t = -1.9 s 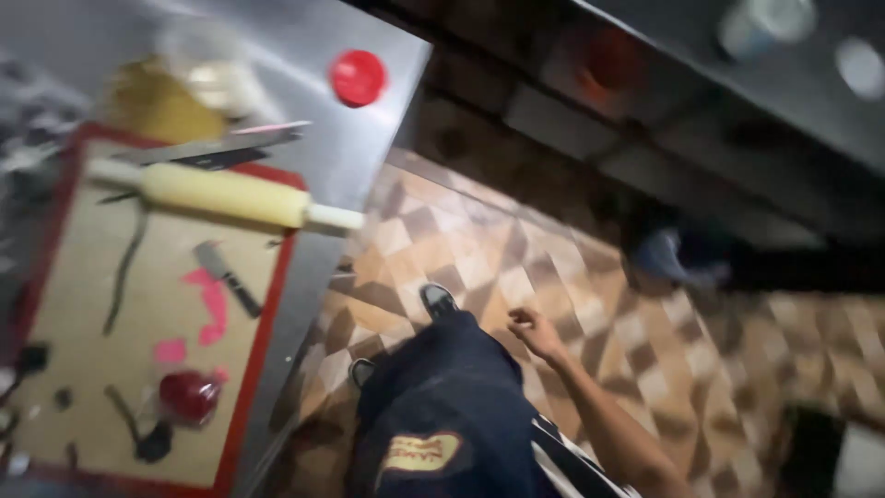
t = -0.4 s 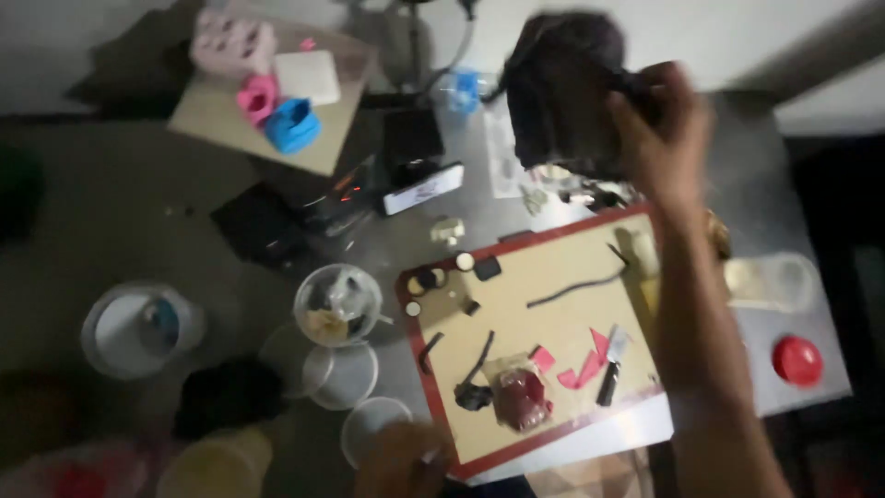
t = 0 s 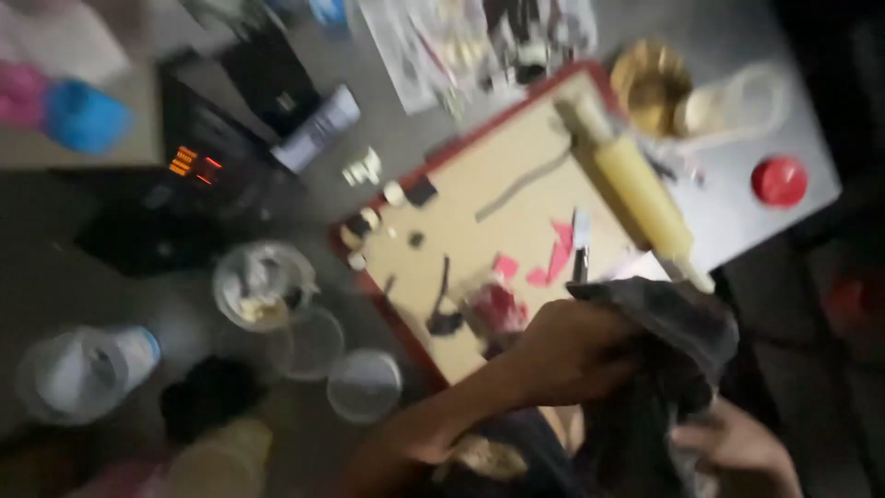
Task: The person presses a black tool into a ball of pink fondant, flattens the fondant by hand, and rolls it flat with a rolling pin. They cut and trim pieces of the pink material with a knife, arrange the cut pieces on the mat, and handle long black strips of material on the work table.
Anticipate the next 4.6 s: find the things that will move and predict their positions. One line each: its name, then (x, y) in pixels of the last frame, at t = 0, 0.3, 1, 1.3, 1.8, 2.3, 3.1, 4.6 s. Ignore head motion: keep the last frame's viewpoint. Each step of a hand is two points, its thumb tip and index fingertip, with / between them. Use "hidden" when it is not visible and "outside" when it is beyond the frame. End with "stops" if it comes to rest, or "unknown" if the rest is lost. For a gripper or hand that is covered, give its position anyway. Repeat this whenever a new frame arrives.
dark striped cloth: (664, 367) (771, 423) (821, 299) (842, 246) (696, 208) (678, 205) (722, 189) (676, 206)
long black fondant strip: (526, 180) (526, 180) (526, 180) (526, 180) (526, 180) (526, 180) (631, 165) (644, 157)
left hand: (632, 362)/(632, 322) (712, 373)/(712, 348) (808, 295)/(798, 266) (837, 304)/(826, 239) (602, 205)/(596, 180) (595, 195)/(592, 189) (592, 187)/(589, 182) (589, 197)/(588, 184)
right hand: (688, 419)/(681, 379) (689, 441)/(691, 409) (735, 332)/(745, 305) (763, 250)/(777, 225) (641, 230)/(646, 217) (645, 221)/(650, 201) (696, 190)/(694, 181) (627, 227)/(630, 231)

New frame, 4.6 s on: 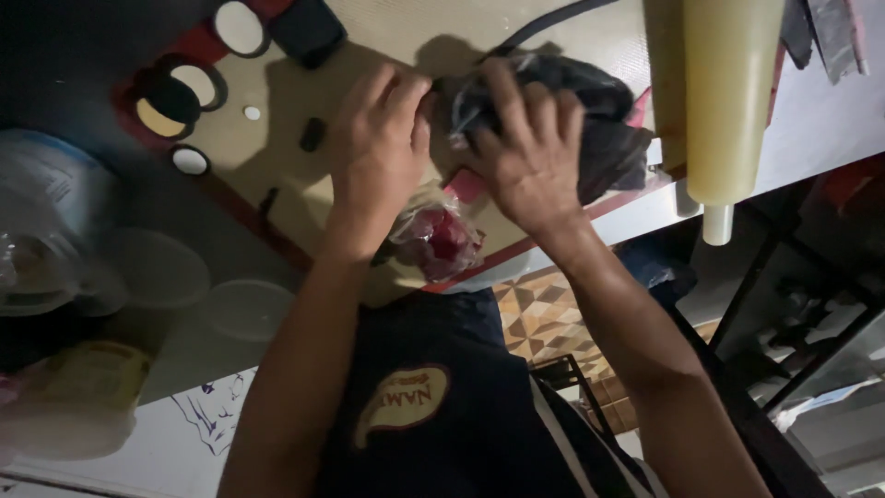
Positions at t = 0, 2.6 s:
dark striped cloth: (567, 125) (639, 179)
long black fondant strip: (542, 24) (490, 92)
pink fondant square: (465, 184) (489, 147)
left hand: (426, 106)/(423, 85) (475, 102)/(459, 60)
right hand: (495, 133)/(500, 135) (576, 80)/(574, 38)

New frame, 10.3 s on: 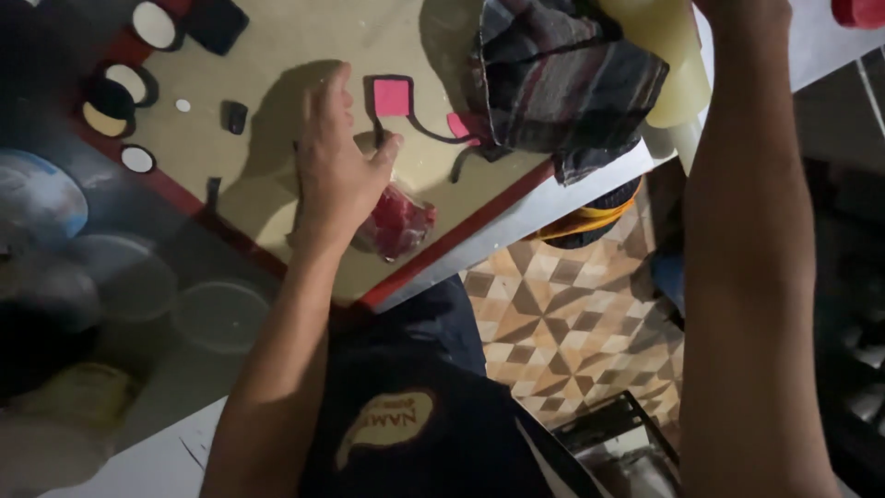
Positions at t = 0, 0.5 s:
left hand: (399, 144)/(347, 69) (389, 118)/(350, 97)

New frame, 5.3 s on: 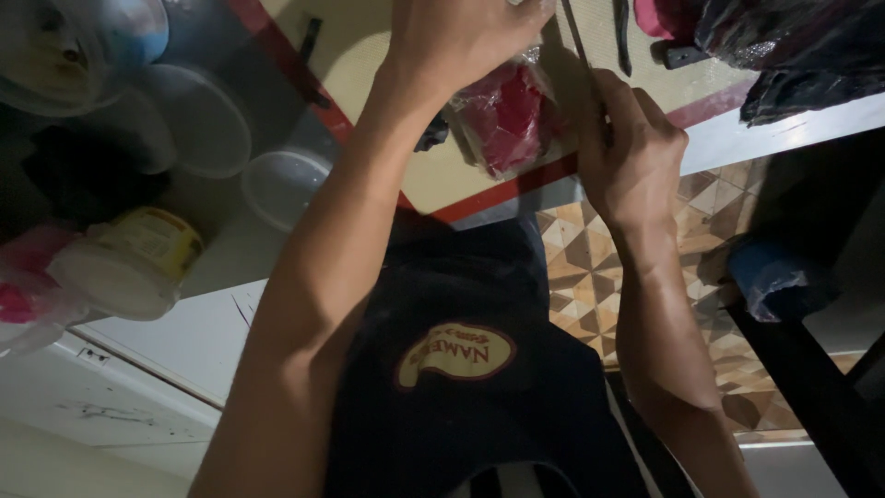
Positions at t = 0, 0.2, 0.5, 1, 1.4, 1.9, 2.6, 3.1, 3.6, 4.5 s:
long flat metal blade: (578, 41) (571, 19) (561, 5) outside (647, 30) (623, 70) (623, 70) (616, 11) (778, 65) outside
right hand: (587, 102)/(595, 69) (579, 106)/(593, 69) (566, 88)/(578, 64) (586, 71)/(591, 47) (665, 25)/outside (582, 196)/(591, 186) (635, 112)/(637, 98) (611, 92)/(664, 10) (657, 196)/(720, 122) (607, 70)/(619, 14)

